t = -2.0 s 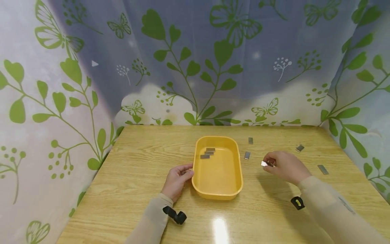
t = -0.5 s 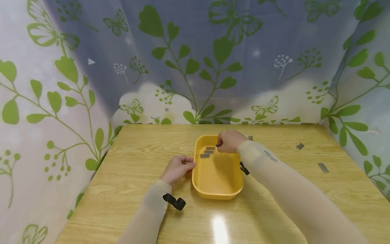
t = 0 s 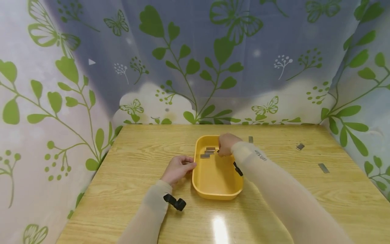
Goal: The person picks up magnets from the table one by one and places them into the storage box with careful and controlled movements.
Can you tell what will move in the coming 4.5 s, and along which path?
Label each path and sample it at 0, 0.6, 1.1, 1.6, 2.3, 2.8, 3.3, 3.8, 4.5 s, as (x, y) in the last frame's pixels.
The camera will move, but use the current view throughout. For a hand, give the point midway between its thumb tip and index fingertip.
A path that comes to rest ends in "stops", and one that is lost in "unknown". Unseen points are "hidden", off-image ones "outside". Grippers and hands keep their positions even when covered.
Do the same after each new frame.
right hand: (222, 152) (222, 152) (222, 153) (221, 151) (219, 152) (218, 153) (219, 152) (219, 146) (219, 144)

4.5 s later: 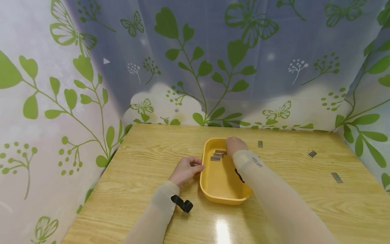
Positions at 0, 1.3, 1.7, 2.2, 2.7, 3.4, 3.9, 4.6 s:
small rectangular silver magnet: hidden (257, 160) (257, 160) (257, 160) (258, 159) (258, 161) (266, 170) (272, 175)
right hand: (228, 146) (269, 148) (262, 151) (256, 155) (251, 158) (252, 159) (259, 169) (264, 173)

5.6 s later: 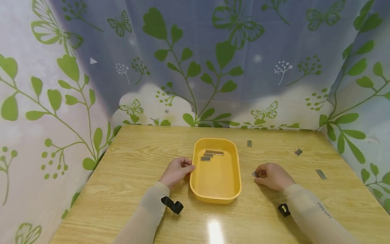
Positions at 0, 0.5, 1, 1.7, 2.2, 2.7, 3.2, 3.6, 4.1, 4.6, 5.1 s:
small rectangular silver magnet: (255, 174) (254, 175) (255, 175) (255, 176) (259, 176) (262, 176) (266, 175) (266, 177) (263, 173) (248, 163) (227, 159)
right hand: (251, 174) (252, 174) (253, 174) (254, 176) (258, 176) (260, 175) (260, 175) (260, 176) (259, 173) (244, 163) (224, 161)

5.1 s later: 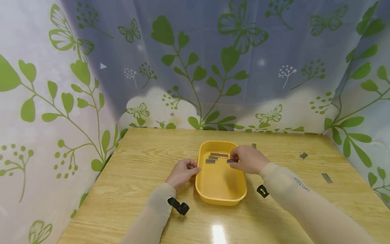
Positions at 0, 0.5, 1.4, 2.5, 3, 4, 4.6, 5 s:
small rectangular silver magnet: (232, 161) (216, 166) hidden (212, 165) hidden hidden hidden hidden
right hand: (229, 163) (217, 165) (214, 171) (214, 167) (214, 163) stops

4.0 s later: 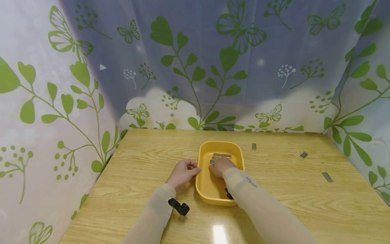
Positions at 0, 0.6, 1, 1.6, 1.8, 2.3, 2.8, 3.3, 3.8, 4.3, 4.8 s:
right hand: (212, 163) (212, 164) (212, 163) (212, 164) (213, 164) (236, 159) (262, 159) (257, 149) (251, 144) stops

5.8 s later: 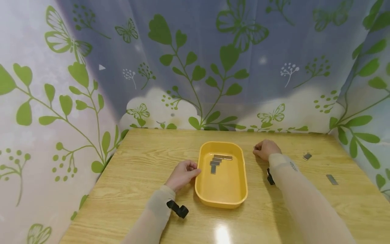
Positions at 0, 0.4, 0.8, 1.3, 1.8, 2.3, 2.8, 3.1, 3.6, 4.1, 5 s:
small rectangular silver magnet: (257, 148) (257, 154) (257, 162) (259, 173) (262, 180) stops
right hand: (251, 147) (252, 152) (253, 161) (253, 172) (257, 179) (258, 178) (260, 180) stops

